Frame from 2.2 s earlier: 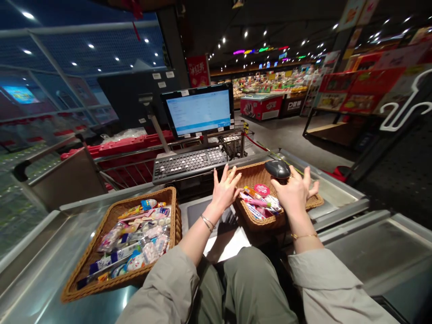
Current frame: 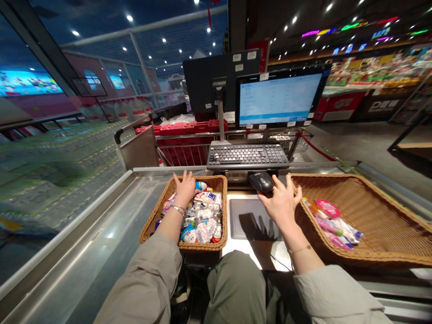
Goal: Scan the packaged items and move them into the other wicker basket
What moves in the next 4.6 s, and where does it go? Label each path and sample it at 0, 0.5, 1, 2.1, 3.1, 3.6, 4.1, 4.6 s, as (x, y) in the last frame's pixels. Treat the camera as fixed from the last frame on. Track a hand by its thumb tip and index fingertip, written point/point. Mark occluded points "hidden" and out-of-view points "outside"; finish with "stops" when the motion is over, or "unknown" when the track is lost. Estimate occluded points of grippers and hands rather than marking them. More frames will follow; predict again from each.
blue and white candy egg: (200, 186) (190, 188) (190, 193) (198, 187) (241, 175) (242, 175) stops
left hand: (199, 188)/(196, 181) (192, 190)/(184, 189) (185, 188)/(184, 190) (199, 192)/(198, 183) (239, 182)/(243, 169) (240, 180)/(243, 167) stops
right hand: (261, 190)/(263, 190) (260, 191)/(263, 191) (259, 192)/(262, 191) (259, 192)/(262, 192) (267, 198)/(267, 195) (264, 200)/(265, 195) (263, 201)/(264, 196) (267, 200)/(266, 193)

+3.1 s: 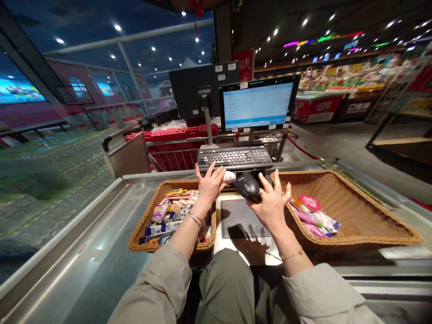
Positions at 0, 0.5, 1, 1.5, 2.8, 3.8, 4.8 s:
black handheld barcode scanner: (247, 186) (245, 188) (244, 189) (246, 187) (385, 196) (260, 177) (252, 183)
blue and white candy egg: (228, 176) (230, 176) (229, 175) (231, 174) (317, 231) stops
left hand: (226, 182)/(229, 170) (227, 181)/(229, 169) (227, 181)/(229, 168) (229, 179)/(230, 166) (298, 194)/(305, 178) (216, 192)/(215, 179) (193, 196)/(195, 200)
right hand: (251, 196)/(251, 193) (249, 198)/(249, 194) (248, 199)/(248, 195) (251, 198)/(250, 191) (365, 202)/(381, 201) (256, 185)/(260, 184) (250, 191)/(254, 190)

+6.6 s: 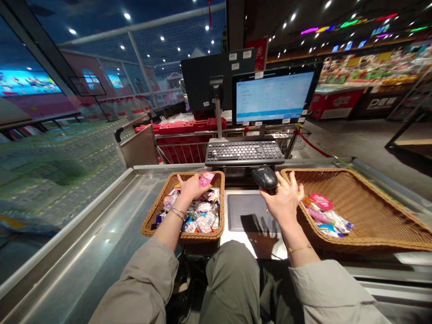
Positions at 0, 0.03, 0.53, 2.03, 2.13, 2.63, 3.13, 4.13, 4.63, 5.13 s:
black handheld barcode scanner: (265, 177) (264, 177) (265, 178) (263, 179) (262, 179) (258, 180) (257, 181) (308, 176) (405, 195) (399, 196)
flat pink candy pack: (206, 179) (204, 179) (203, 191) (213, 179) (215, 177) (233, 169) (238, 169) (266, 169) (318, 192) (318, 216)
left hand: (212, 185)/(201, 179) (211, 185)/(198, 179) (200, 187)/(197, 177) (209, 185)/(210, 171) (212, 182)/(212, 168) (231, 177)/(230, 161) (236, 177)/(236, 161) (264, 176)/(267, 159) (313, 192)/(331, 180) (308, 193)/(317, 179)
right hand: (262, 187)/(266, 185) (262, 187)/(265, 185) (262, 187)/(266, 184) (261, 188)/(264, 187) (261, 188)/(264, 187) (260, 191)/(261, 187) (260, 190)/(260, 188) (303, 186)/(308, 183) (388, 203)/(407, 197) (383, 204)/(398, 199)

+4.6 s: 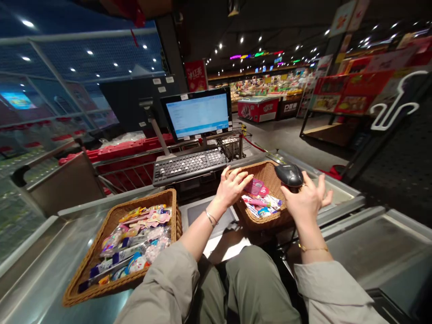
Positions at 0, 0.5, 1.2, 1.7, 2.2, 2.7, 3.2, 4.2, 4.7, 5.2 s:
black handheld barcode scanner: (289, 176) (288, 177) (232, 174) (209, 183) (208, 185) (209, 185) (209, 186) (203, 189) (201, 192) (200, 192)
flat pink candy pack: (253, 186) (258, 205) stops
small white and green candy packet: hidden hidden hidden hidden hidden (166, 211) (155, 214) (174, 189) (185, 185) (185, 185)
left hand: (244, 188)/(253, 176) (242, 190)/(246, 177) (198, 202)/(197, 187) (157, 212)/(158, 198) (163, 224)/(168, 217) (167, 216)/(169, 206) (155, 220)/(154, 214) (168, 198)/(166, 189) (180, 194)/(177, 184) (180, 193)/(178, 183)
right hand: (282, 184)/(291, 177) (282, 185)/(289, 179) (228, 184)/(233, 180) (206, 191)/(211, 188) (207, 194)/(212, 190) (207, 194)/(211, 191) (207, 195)/(211, 191) (205, 198)/(209, 194) (204, 201)/(206, 196) (205, 201)/(206, 198)

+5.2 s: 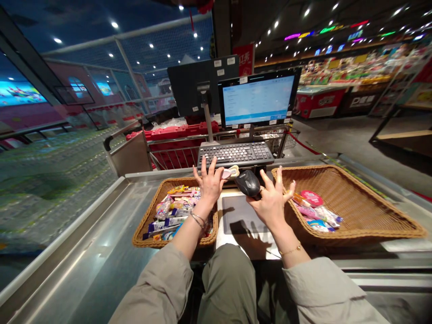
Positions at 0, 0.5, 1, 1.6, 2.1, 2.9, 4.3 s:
black handheld barcode scanner: (248, 183) (248, 183) (249, 183) (293, 177) (367, 187) (351, 185) (247, 181)
small white and green candy packet: (231, 172) (233, 171) (234, 170) (262, 168) (308, 183) hidden (325, 221)
left hand: (225, 179)/(224, 169) (226, 179)/(225, 168) (227, 178)/(226, 168) (250, 175)/(251, 165) (286, 184)/(293, 175) (280, 189)/(285, 175) (186, 203)/(178, 192)
right hand: (252, 193)/(253, 190) (251, 193)/(253, 189) (252, 192)/(254, 182) (288, 187)/(294, 184) (351, 194)/(362, 195) (338, 193)/(352, 188) (245, 189)/(249, 187)

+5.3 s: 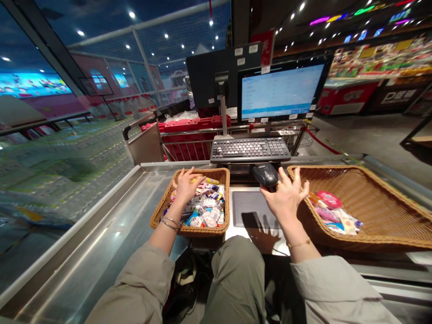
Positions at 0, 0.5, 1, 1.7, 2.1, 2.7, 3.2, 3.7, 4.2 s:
black handheld barcode scanner: (265, 176) (266, 175) (266, 175) (267, 176) (266, 176) (266, 176) (267, 177) (262, 178) (258, 181)
long yellow candy stick packet: (205, 180) (206, 187) (212, 192) (212, 188) (209, 186) (213, 191) (214, 191) (219, 174) (236, 169)
left hand: (201, 177)/(202, 177) (195, 187)/(198, 184) (209, 188)/(208, 184) (209, 190)/(211, 187) (204, 186)/(207, 184) (214, 187)/(211, 186) (214, 192)/(213, 191) (216, 176)/(217, 173) (231, 174)/(232, 168)

